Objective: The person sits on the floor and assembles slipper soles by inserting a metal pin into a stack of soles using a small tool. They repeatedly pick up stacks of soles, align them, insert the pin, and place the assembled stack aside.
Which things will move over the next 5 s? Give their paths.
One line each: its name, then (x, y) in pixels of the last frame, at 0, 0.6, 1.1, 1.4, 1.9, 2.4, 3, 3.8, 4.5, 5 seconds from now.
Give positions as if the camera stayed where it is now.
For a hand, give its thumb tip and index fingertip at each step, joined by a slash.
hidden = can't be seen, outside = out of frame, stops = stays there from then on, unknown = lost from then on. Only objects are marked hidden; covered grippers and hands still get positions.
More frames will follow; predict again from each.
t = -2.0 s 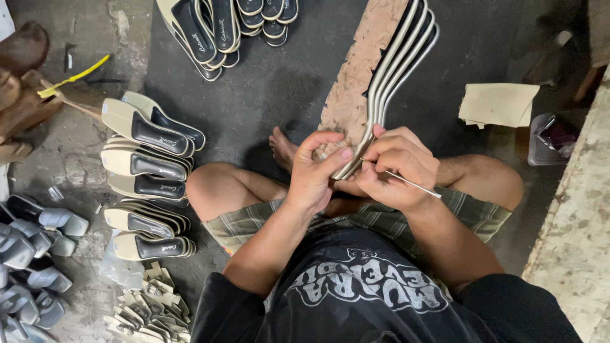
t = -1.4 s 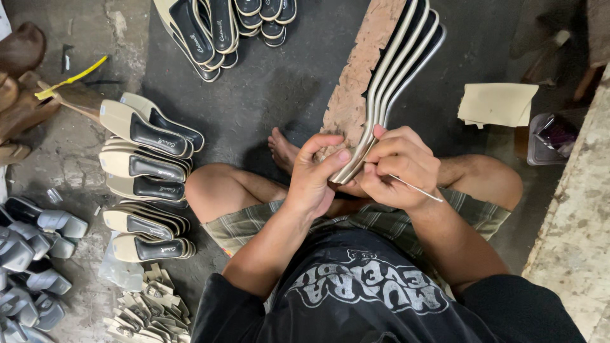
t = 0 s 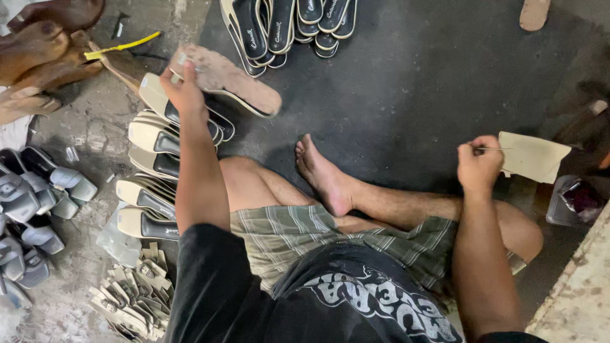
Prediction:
notched brown cardboard sole template: (229, 80) (198, 63) (409, 141) (421, 116) (420, 115) (413, 113) (421, 110) (445, 105) (403, 110) (403, 102)
thin metal pin tool: (491, 149) (462, 148) (437, 148) hidden hidden hidden hidden hidden hidden (452, 121)
stack of cream and black soles: (224, 96) (210, 86) stops
stack of cream and black soles: (309, 13) (309, 13) (309, 13) (309, 13) (309, 13) (309, 13) outside (407, 62) (407, 89) (394, 108)
stack of cream and black soles: (247, 29) (247, 29) (247, 29) (229, 9) outside outside outside stops
left hand: (188, 65)/(175, 64) (162, 43)/(144, 32) (373, 91)/(364, 73) (238, 12)/(199, 5) (289, 11)/outside outside outside/(379, 38) (407, 107)/(401, 85) (397, 118)/(374, 99) (381, 128)/(393, 100)
right hand: (464, 145)/(470, 146) (442, 138)/(438, 134) (413, 155)/(408, 140) (424, 141)/(422, 141) (421, 135)/(420, 134) (414, 136)/(419, 137) (422, 130)/(424, 134) (434, 132)/(442, 126) (393, 161)/(407, 129) (441, 133)/(441, 126)

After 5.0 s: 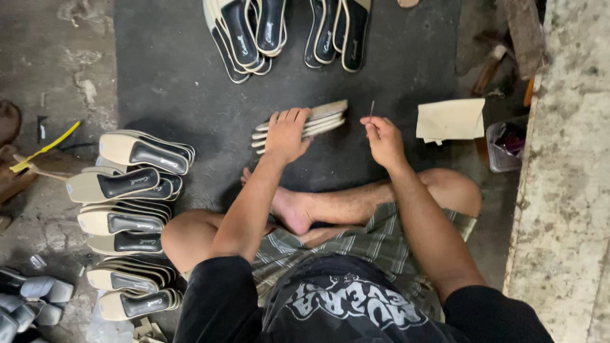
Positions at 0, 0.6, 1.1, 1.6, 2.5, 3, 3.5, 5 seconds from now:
notched brown cardboard sole template: (319, 111) (278, 150) (279, 154) (281, 179) (288, 254) (284, 255) (286, 247) (312, 129)
thin metal pin tool: (372, 111) (343, 121) (338, 126) (365, 111) (376, 226) (391, 232) (412, 203) (357, 218)
stack of cream and black soles: (300, 128) (288, 134) (291, 139) (300, 141) (316, 264) (312, 263) (303, 267) (348, 121)
left hand: (311, 140)/(310, 112) (326, 138)/(326, 118) (329, 142)/(327, 124) (331, 144)/(323, 121) (309, 197)/(321, 173) (304, 199)/(319, 174) (314, 202)/(305, 142) (302, 189)/(302, 167)
right hand: (367, 125)/(364, 118) (344, 142)/(345, 122) (340, 146)/(339, 124) (354, 128)/(358, 120) (328, 216)/(345, 219) (336, 221)/(349, 226) (367, 198)/(364, 195) (315, 197)/(333, 203)

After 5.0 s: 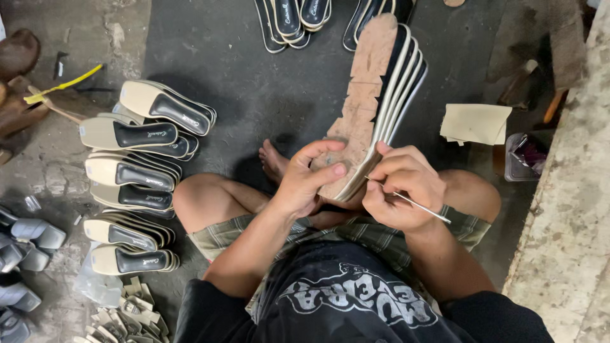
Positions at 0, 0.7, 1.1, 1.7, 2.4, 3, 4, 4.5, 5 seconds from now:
notched brown cardboard sole template: (360, 110) (360, 114) (364, 111) (192, 85) (287, 149) (419, 97) (438, 59) (381, 87) (361, 100)
thin metal pin tool: (410, 200) (413, 206) (434, 199) hidden hidden hidden hidden hidden hidden
stack of cream and black soles: (391, 110) (392, 115) (395, 115) (186, 102) (196, 63) stops
stack of tan and black soles: (362, 21) (362, 21) (362, 21) (362, 21) (362, 21) (362, 21) (434, 24) (382, 70) (362, 88)
left hand: (339, 169)/(341, 148) (337, 171)/(341, 149) (336, 170)/(346, 143) (148, 72)/(130, 61) (255, 123)/(244, 111) (379, 77)/(347, 53) (415, 71)/(395, 62) (385, 100)/(354, 89) (354, 111)/(359, 79)
right hand: (366, 174)/(387, 181) (373, 179)/(389, 190) (384, 182)/(399, 187) (470, 143)/(478, 146) (412, 136)/(404, 131) (422, 127)/(435, 107) (419, 90)/(440, 72) (375, 134)/(383, 110) (435, 93)/(430, 88)

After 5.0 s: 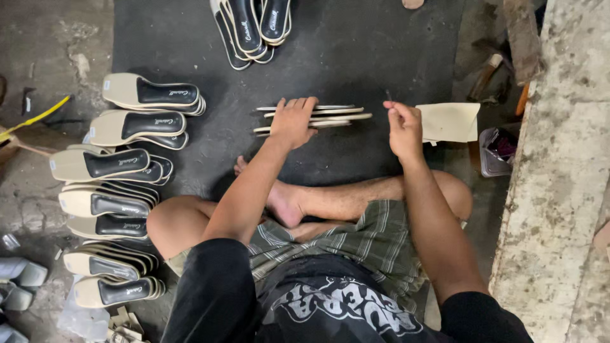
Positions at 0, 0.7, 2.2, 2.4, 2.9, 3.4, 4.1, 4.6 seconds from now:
notched brown cardboard sole template: (319, 121) (282, 122) (296, 224) (294, 232) (293, 233) (301, 226) (328, 107) (281, 113)
thin metal pin tool: hidden (346, 114) (394, 214) (389, 216) (407, 222) (409, 193) (387, 169) (359, 186)
stack of tan and black soles: (307, 117) (293, 116) (321, 240) (318, 246) (316, 244) (322, 234) (314, 108) (317, 110)
left hand: (314, 132)/(315, 101) (327, 127)/(327, 101) (322, 185)/(327, 157) (322, 191)/(326, 160) (317, 191)/(324, 158) (323, 185)/(324, 143) (332, 170)/(324, 149) (304, 156)/(303, 144)
right hand: (391, 109)/(387, 104) (343, 132)/(344, 110) (359, 210)/(377, 212) (348, 212)/(369, 211) (356, 214)/(373, 219) (374, 206)/(379, 196) (356, 159)/(353, 147) (340, 173)/(339, 163)

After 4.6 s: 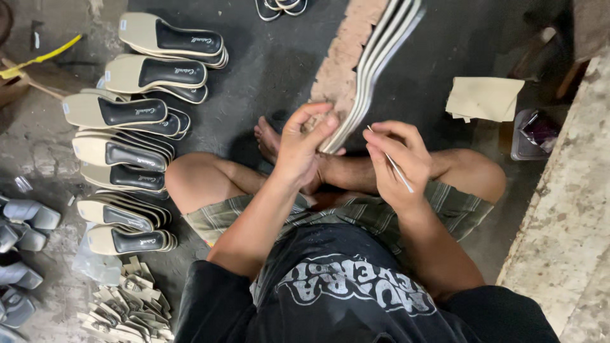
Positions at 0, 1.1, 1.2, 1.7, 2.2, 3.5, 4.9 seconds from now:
notched brown cardboard sole template: (341, 62) (364, 66) (366, 65) (342, 65) outside outside outside
thin metal pin tool: (392, 160) (407, 194) (403, 193) (429, 134) (420, 121) hidden hidden
stack of tan and black soles: (374, 65) (392, 77) (392, 78) (322, 60) (213, 24) outside outside
left hand: (330, 123)/(329, 110) (331, 139)/(333, 126) (330, 137)/(333, 125) (311, 114)/(279, 72) (142, 1)/outside (325, 111)/(316, 104) (331, 109)/(320, 103)
right hand: (371, 145)/(372, 133) (360, 158)/(371, 167) (355, 158)/(369, 168) (394, 130)/(403, 134) (394, 127)/(398, 126) outside/(138, 342) (249, 310)/(238, 298)

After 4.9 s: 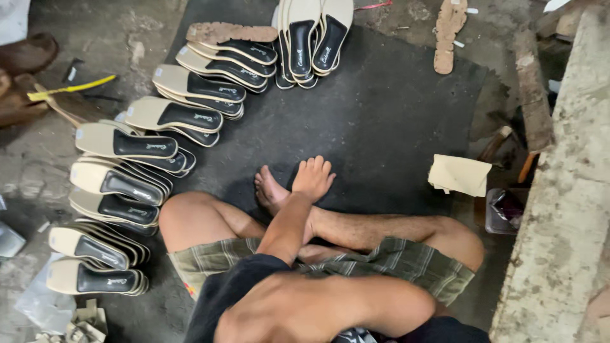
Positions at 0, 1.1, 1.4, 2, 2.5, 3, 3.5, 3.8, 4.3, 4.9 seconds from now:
notched brown cardboard sole template: (232, 32) (232, 32) (232, 32) (232, 32) (232, 32) (251, 0) (361, 123) (376, 148) (351, 138) (319, 147)
thin metal pin tool: hidden (360, 168) (359, 166) (383, 153) hidden hidden hidden hidden (395, 145) (377, 142)
stack of cream and black soles: (300, 38) (300, 38) (303, 32) (329, 96) (372, 132) (360, 131) (382, 139) (363, 133) (342, 122) (336, 133)
left hand: (335, 176)/(326, 170) (290, 30)/(271, 35) (307, 35)/(265, 30) (337, 107)/(307, 81) (308, 51)/(294, 38) (272, 24)/(260, 12) (346, 141)/(347, 130) (369, 153)/(353, 130) (341, 140)/(346, 111) (358, 145)/(369, 126)
right hand: outside/(249, 336) (362, 171)/(364, 172) (361, 171)/(361, 170) (379, 158)/(372, 159) (365, 150)/(384, 137) (359, 147)/(373, 135) (378, 143)/(384, 138) (373, 157)/(374, 149) (391, 157)/(389, 147) (375, 155)/(381, 138)

